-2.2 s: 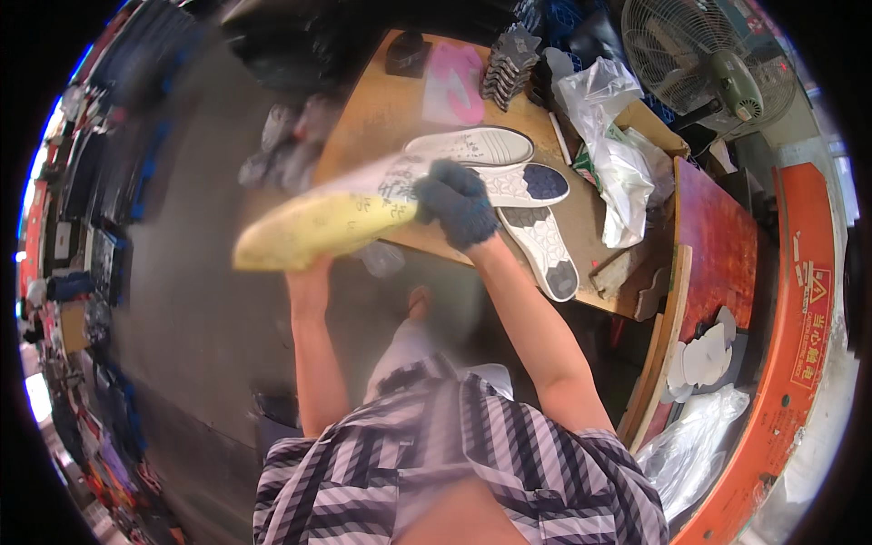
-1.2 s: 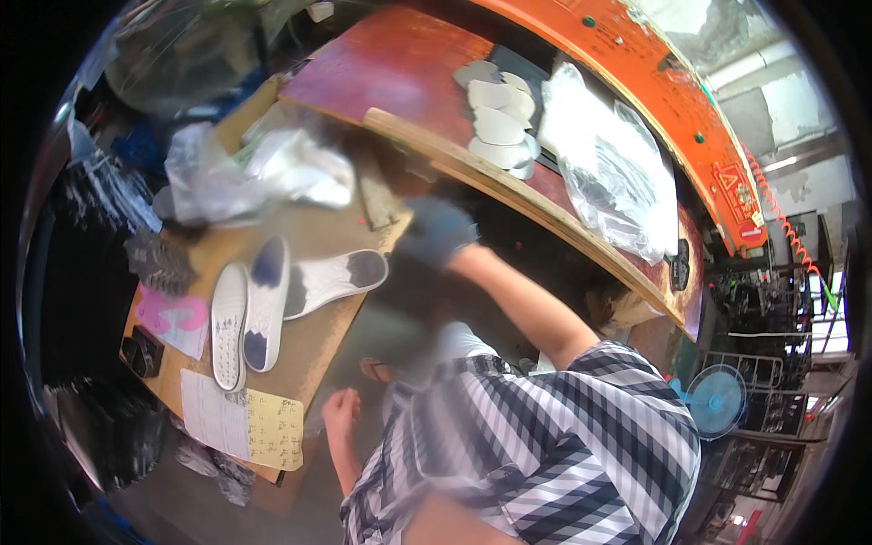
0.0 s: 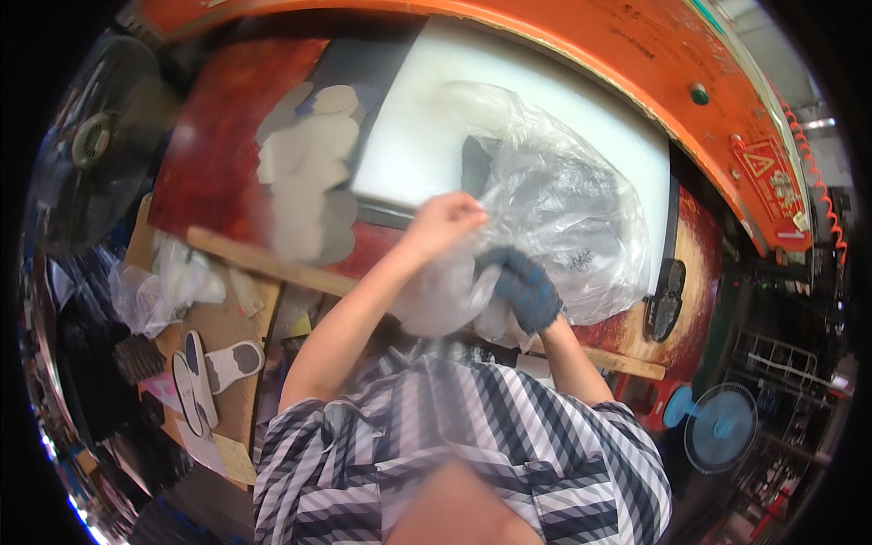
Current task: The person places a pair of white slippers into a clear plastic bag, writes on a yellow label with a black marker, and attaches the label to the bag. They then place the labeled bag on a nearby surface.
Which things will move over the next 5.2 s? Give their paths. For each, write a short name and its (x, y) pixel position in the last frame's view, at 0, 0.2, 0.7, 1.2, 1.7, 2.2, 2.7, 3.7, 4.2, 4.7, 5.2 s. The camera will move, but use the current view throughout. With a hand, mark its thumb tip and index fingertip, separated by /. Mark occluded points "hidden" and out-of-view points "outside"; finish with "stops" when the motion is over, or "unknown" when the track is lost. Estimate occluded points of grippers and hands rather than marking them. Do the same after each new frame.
white shoe sole with grey tread: (234, 362) (234, 362) (234, 362) hidden hidden hidden hidden (316, 260) (256, 304) (222, 292) (217, 284)
clear plastic bag: (538, 225) (468, 213) (221, 336) (287, 397) (342, 330) (281, 352) (242, 379) (123, 465) (80, 398) (102, 385) (103, 351)
left hand: (487, 222)/(481, 214) (421, 222)/(396, 224) (243, 407)/(251, 430) (303, 451)/(265, 485) (284, 410)/(283, 397) (216, 517)/(198, 504) outside unknown
right hand: (493, 283)/(485, 271) (431, 228)/(416, 215) (253, 347)/(233, 339) (285, 364)/(296, 337) (360, 238)/(361, 226) (400, 83)/(417, 74) (403, 100)/(415, 92) (297, 317)/(294, 299) (226, 326)/(227, 331) (193, 301)/(186, 311) (226, 357)/(195, 316)

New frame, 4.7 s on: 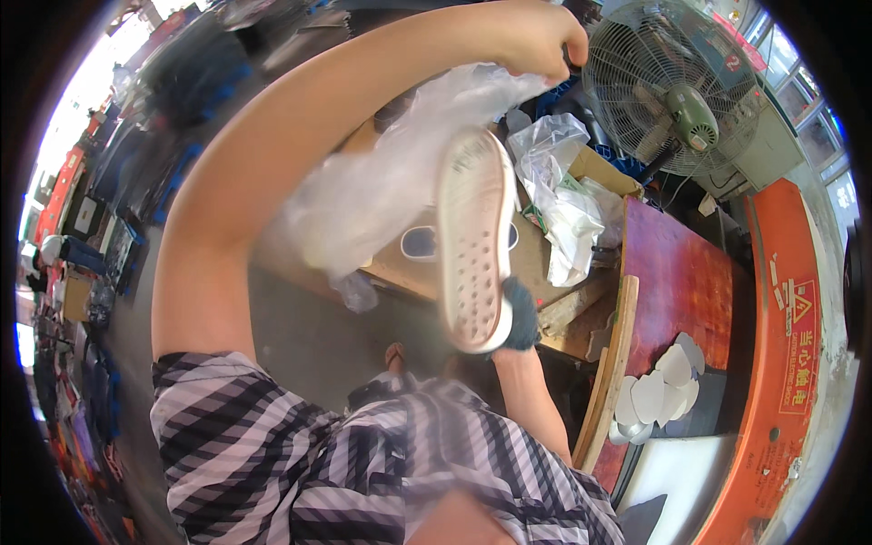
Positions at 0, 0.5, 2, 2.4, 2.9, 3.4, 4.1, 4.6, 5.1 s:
white shoe sole with grey tread: (474, 240) (487, 236) (306, 214) (315, 223) hidden hidden hidden hidden hidden
white shoe sole with navy tread: (429, 241) (429, 241) (429, 241) (429, 241) (429, 241) (438, 241) (450, 242) (434, 193) (446, 219)
clear plastic bag: (388, 177) (427, 165) (307, 233) (306, 213) (304, 161) (268, 171) (296, 220) (279, 202) (250, 170)
left hand: (561, 66)/(569, 58) (557, 71)/(560, 68) (230, 299)/(230, 294) (215, 265)/(216, 250) (179, 92)/(183, 82) (148, 193)/(151, 157) (112, 276)/(101, 225) (125, 265)/(115, 207) (138, 190)/(139, 156)
right hand: (522, 280)/(488, 252) (491, 342)/(502, 280) (366, 231)/(384, 207) (364, 271)/(384, 251) (419, 144)/(418, 129) (401, 234)/(391, 209) (455, 262)/(454, 229) (463, 210)/(461, 190) (447, 224)/(455, 197)

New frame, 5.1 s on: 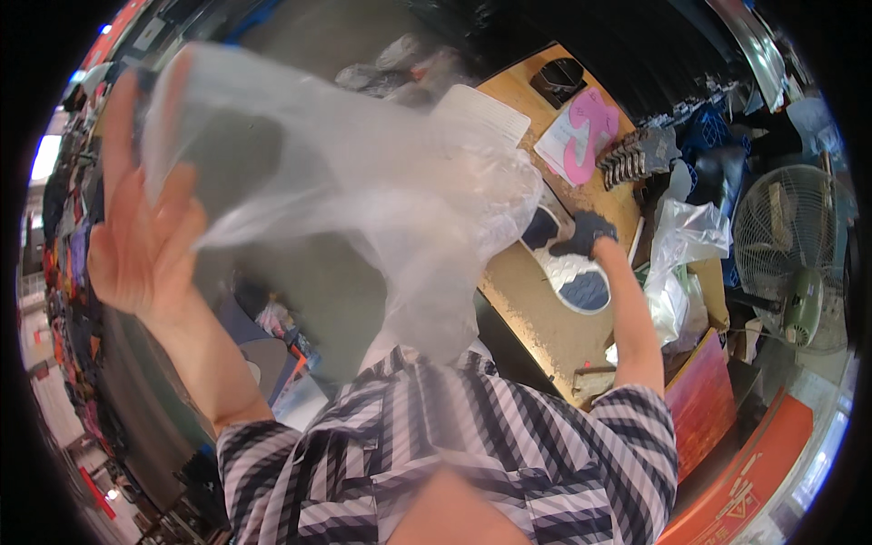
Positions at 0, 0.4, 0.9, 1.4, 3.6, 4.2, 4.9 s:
white shoe sole with navy tread: (561, 259) (534, 286) (642, 343) (405, 393) hidden hidden hidden
white shoe sole with ribbed interior: (556, 211) (571, 249) (653, 386) (403, 366) hidden hidden hidden
clear plastic bag: (388, 184) (473, 148) (491, 142) (487, 193) (623, 140) (577, 220) (567, 227)
right hand: (556, 253)/(574, 220) (548, 272)/(562, 266) (647, 309)/(642, 285) (437, 283)/(435, 253) (606, 316)/(616, 299) (595, 469)/(601, 453) (600, 501)/(602, 496)

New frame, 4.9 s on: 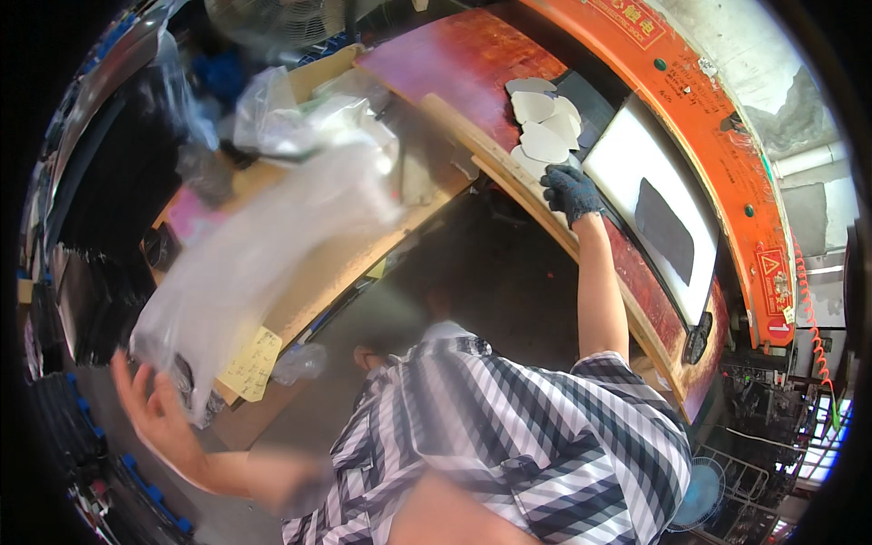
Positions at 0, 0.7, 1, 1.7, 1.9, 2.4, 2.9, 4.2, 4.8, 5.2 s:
clear plastic bag: (259, 259) (235, 269) (235, 269) (235, 269) (235, 269) (243, 158) (235, 157) (240, 209) (229, 187) (231, 178)
bunch of large grey and beige cut pieces: (545, 109) (518, 120) (521, 115) (536, 110) (547, 104) (420, 80) (377, 136) hidden hidden hidden
left hand: (143, 390)/(111, 371) (503, 118)/(493, 78) (508, 113)/(509, 94) (434, 149)/(432, 130) (161, 259)/(145, 241) (226, 78)/(217, 73) (195, 41)/(214, 34) (206, 298)/(208, 267) (104, 241)/(116, 212) (88, 274)/(87, 262)
right hand: (549, 172)/(545, 168) (549, 120)/(552, 113) (544, 111)/(538, 108) (550, 113)/(543, 110) (564, 112)/(556, 107) (433, 116)/(424, 95) (392, 173)/(391, 150) (205, 212)/(208, 211) (338, 143)/(337, 139) (496, 227)/(508, 214)

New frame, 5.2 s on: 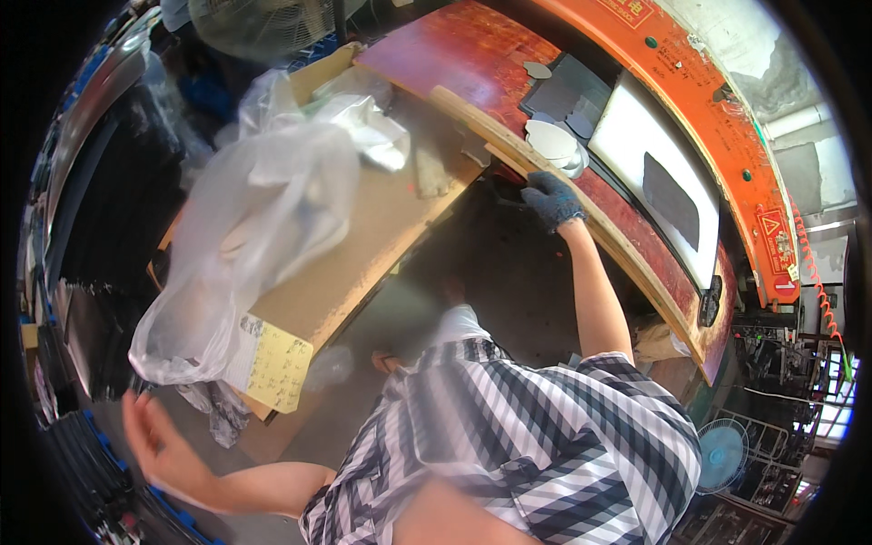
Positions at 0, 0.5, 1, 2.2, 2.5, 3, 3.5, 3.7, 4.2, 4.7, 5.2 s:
clear plastic bag: (252, 238) (252, 238) (252, 238) (252, 238) (252, 238) (212, 117) (182, 150) (181, 161) (221, 170) (254, 143) (304, 141)
stack of rounded beige and navy cut pieces: (553, 144) (553, 129) (561, 96) (513, 69) (514, 68) (449, 120) (188, 72) (221, 193) (217, 177) hidden hidden
left hand: (140, 403)/(130, 391) (527, 118)/(515, 80) (531, 101)/(528, 77) (509, 81)/(502, 77) (522, 76)/(515, 65) (209, 78)/(195, 87) (101, 220)/(99, 192) (97, 237)/(82, 218) (115, 254)/(112, 239) (189, 138)/(194, 128) (209, 175)/(225, 146)
right hand: (526, 189)/(531, 174) (560, 137)/(573, 139) (564, 103)/(572, 96) (524, 80)/(519, 84) (517, 99)/(514, 89) (468, 135)/(457, 124) (203, 96)/(206, 69) (235, 200)/(236, 183) (229, 160)/(237, 161) (220, 223)/(238, 159) (323, 149)/(318, 140)

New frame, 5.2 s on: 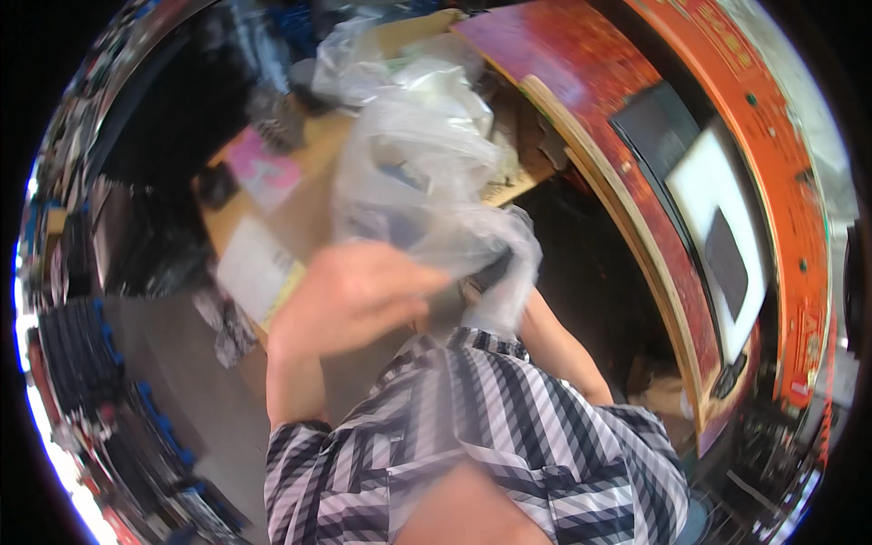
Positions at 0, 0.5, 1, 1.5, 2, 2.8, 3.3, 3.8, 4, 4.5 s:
clear plastic bag: (422, 184) (427, 193) (308, 142) (321, 242) (335, 242) (338, 210) (335, 219) (311, 246) (303, 237) (328, 228)
left hand: (420, 308)/(434, 278) (398, 127)/(403, 110) (168, 217)/(160, 198) (240, 319)/(230, 307) (287, 194)/(278, 147) (363, 210)/(370, 197) (316, 235)/(322, 230) (375, 239)/(358, 219) (309, 254)/(311, 249) (369, 215)/(326, 202)
right hand: (478, 231)/(469, 217) (489, 199)/(468, 189) (418, 73)/(398, 73) (409, 183)/(385, 189) (375, 224)/(363, 213) (354, 125)/(346, 136) (325, 186)/(313, 131) (291, 240)/(273, 243) (243, 209)/(229, 204) (364, 391)/(362, 386)

